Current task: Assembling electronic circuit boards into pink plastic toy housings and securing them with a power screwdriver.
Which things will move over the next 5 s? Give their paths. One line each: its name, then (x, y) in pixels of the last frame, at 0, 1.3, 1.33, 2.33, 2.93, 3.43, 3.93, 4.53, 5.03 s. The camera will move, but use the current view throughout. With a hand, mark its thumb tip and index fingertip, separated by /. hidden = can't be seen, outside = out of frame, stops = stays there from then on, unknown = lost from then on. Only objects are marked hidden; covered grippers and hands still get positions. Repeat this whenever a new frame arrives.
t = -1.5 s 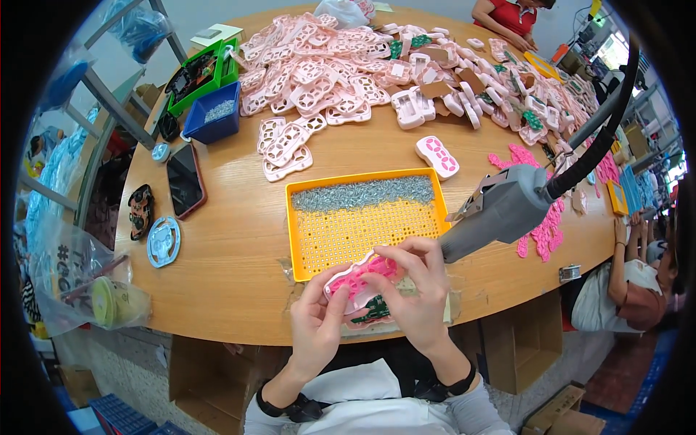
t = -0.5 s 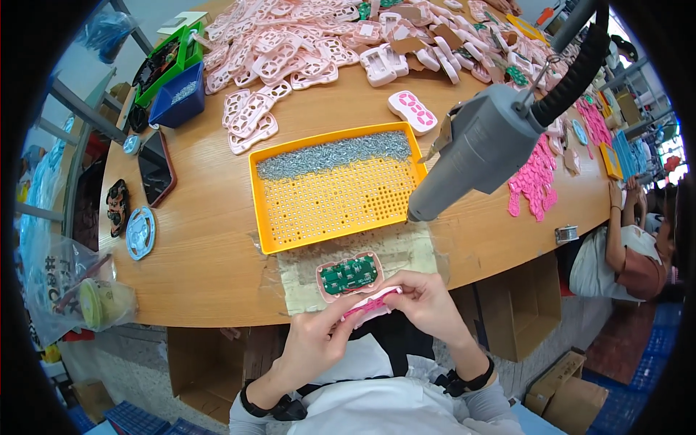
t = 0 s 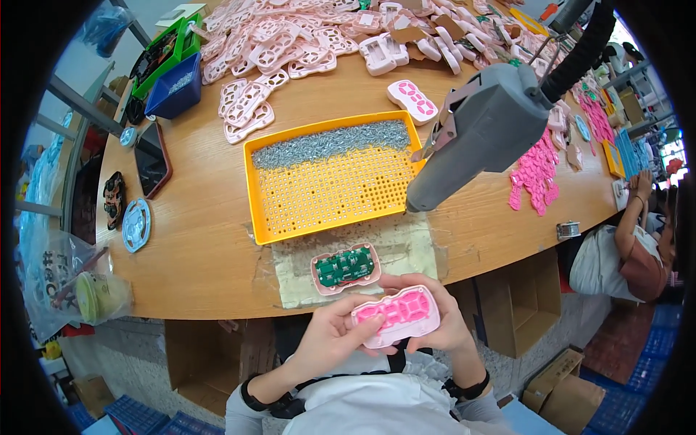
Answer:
pink front housing with buttons: (396, 315) (381, 276) (381, 274) (403, 284) (401, 278) (381, 265) (398, 310) (392, 303) (392, 332)
pink back housing with circuit board: (345, 268) (326, 277) (328, 279) (374, 283) (378, 276) (362, 264) (377, 309) (377, 300) (378, 331)
left hand: (375, 319)/(383, 302) (340, 301)/(313, 237) (346, 305)/(320, 238) (396, 314)/(394, 254) (385, 307)/(387, 241) (381, 282)/(370, 230) (401, 333)/(388, 277) (381, 342)/(372, 278) (388, 345)/(382, 306)
right hand: (404, 355)/(398, 274) (374, 313)/(390, 233) (370, 313)/(388, 233) (378, 307)/(404, 246) (379, 295)/(410, 243) (364, 283)/(392, 233) (442, 285)/(390, 277) (433, 305)/(390, 278) (445, 322)/(395, 303)

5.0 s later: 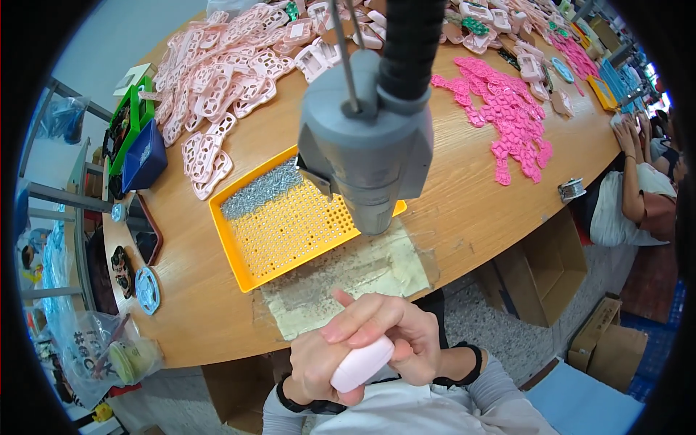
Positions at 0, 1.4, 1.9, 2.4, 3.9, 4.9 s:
pink front housing with buttons: (364, 363) (348, 305) (350, 344) (328, 313) (345, 313) (345, 299)
pink back housing with circuit board: (358, 359) (329, 309) (338, 345) (304, 309) (322, 304) (348, 337)
left hand: (368, 372)/(361, 332) (324, 278)/(339, 253) (380, 360)/(350, 313) (304, 326)/(327, 276) (314, 310)/(344, 276) (319, 257)/(355, 254)
right hand: (405, 356)/(357, 339) (358, 281)/(350, 252) (368, 327)/(364, 268) (351, 310)/(337, 263) (338, 304)/(319, 263) (364, 323)/(356, 322)

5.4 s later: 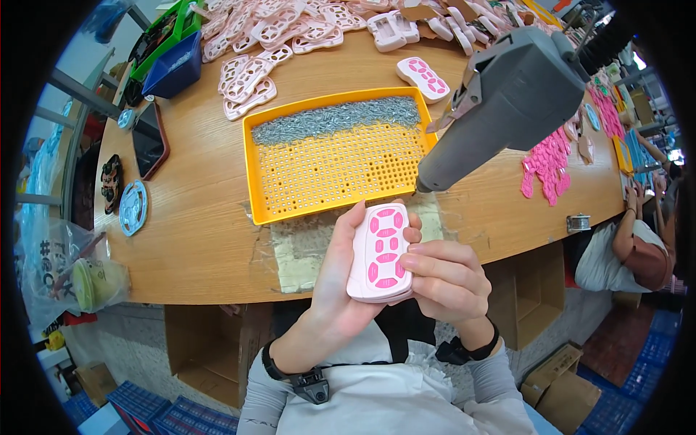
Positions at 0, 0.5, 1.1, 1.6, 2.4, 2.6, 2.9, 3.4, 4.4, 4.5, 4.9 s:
pink front housing with buttons: (382, 252) (387, 256) (403, 268) (380, 245) (380, 240) (373, 229) (374, 231) (401, 248) (406, 258) (403, 259) (398, 249)
pink back housing with circuit board: (381, 300) (382, 303) (402, 288) (382, 262) (384, 254) (376, 239) (376, 240) (409, 276) (406, 267) (404, 268) (398, 259)
left hand: (355, 202)/(401, 207) (363, 204)/(405, 212) (375, 286)/(384, 251) (377, 270)/(368, 246) (364, 263)/(380, 232) (358, 250)/(370, 219) (361, 254)/(368, 222) (412, 286)/(419, 250) (381, 266)/(394, 246) (380, 265)/(393, 245) (393, 270)/(396, 240)
right hand: (401, 278)/(411, 276) (406, 285)/(408, 286) (396, 285)/(425, 263) (390, 264)/(407, 244) (391, 258)/(396, 238) (384, 242)/(392, 228) (387, 241)/(386, 219) (429, 256)/(426, 221) (414, 267)/(410, 243) (415, 267)/(409, 246) (406, 263)/(399, 240)

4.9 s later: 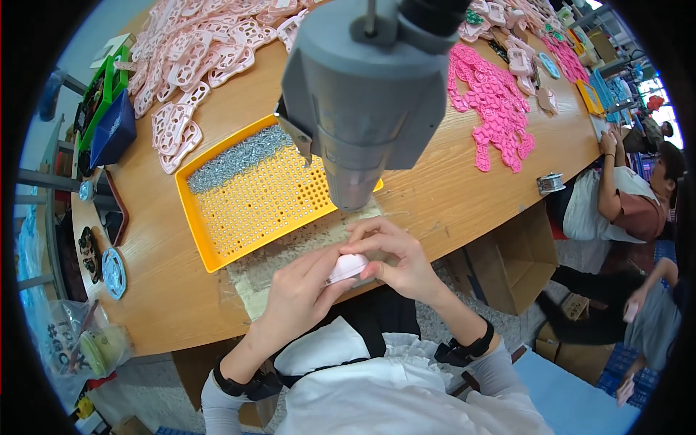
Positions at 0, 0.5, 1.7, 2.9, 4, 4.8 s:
pink front housing with buttons: (346, 263) (341, 274) (314, 269) (317, 276) hidden hidden
pink back housing with circuit board: (348, 273) (342, 285) hidden hidden (344, 256) (344, 259)
gray power screwdriver: (364, 92) (364, 92) (364, 92) (364, 92) (446, 114) (386, 110)
left hand: (348, 283)/(342, 254) (358, 286)/(348, 256) (310, 249)/(317, 226) (322, 262)/(317, 228) (372, 284)/(386, 250) (366, 285)/(384, 248)
right hand: (356, 275)/(344, 255) (365, 271)/(336, 256) (328, 253)/(309, 219) (331, 266)/(312, 217) (396, 106)/(367, 77) (326, 109)/(322, 100)

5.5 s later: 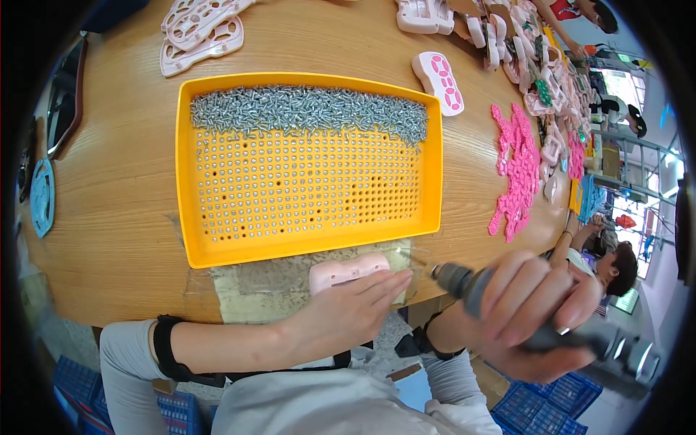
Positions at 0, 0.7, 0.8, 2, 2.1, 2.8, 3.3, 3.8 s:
gray power screwdriver: (549, 321) (497, 361) (497, 361) (549, 236) (547, 236) (469, 391) (441, 397) (464, 384)
left hand: (364, 317)/(386, 289) (370, 319)/(374, 307) (370, 319)/(374, 307) (367, 312)/(399, 281) unknown
right hand: (571, 384)/(572, 308) (438, 391)/(460, 332) (441, 390)/(460, 330) (528, 210)/(506, 167) (527, 209)/(499, 169) outside/(442, 379) outside/(396, 380) (395, 430)/(395, 371)

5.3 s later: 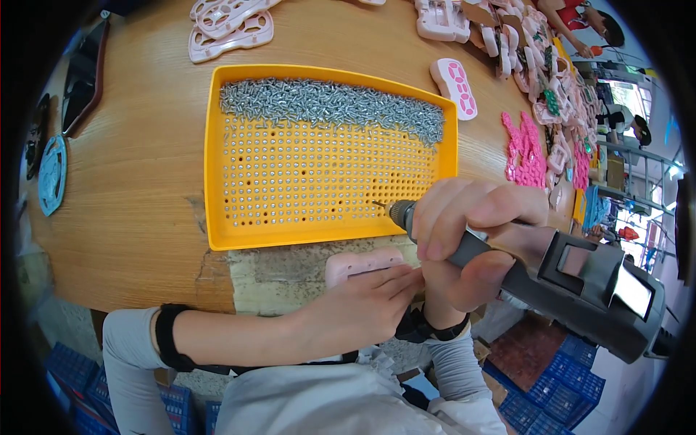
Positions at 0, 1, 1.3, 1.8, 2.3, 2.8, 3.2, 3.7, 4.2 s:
pink back housing with circuit board: (363, 266) (380, 268) (380, 270) (384, 276) (382, 276) (382, 275) (382, 274) stops
gray power screwdriver: (533, 272) (507, 372) (512, 369) (551, 302) (531, 282) (536, 349) (455, 408) (410, 415) (458, 403)
left hand: (383, 315)/(410, 284) (350, 318)/(407, 273) (347, 319)/(408, 271) (345, 321)/(406, 268) (349, 325)/(406, 269) (346, 318)/(404, 266) (344, 313)/(410, 263) (341, 310)/(406, 264) (354, 298)/(408, 261)
right hand: (475, 274)/(472, 211) (460, 401)/(468, 353) (457, 391)/(456, 355) (561, 345)/(548, 272) (461, 278)/(484, 227) (548, 407)/(558, 358) (413, 434)/(415, 404) outside/(382, 408) (390, 433)/(391, 387)

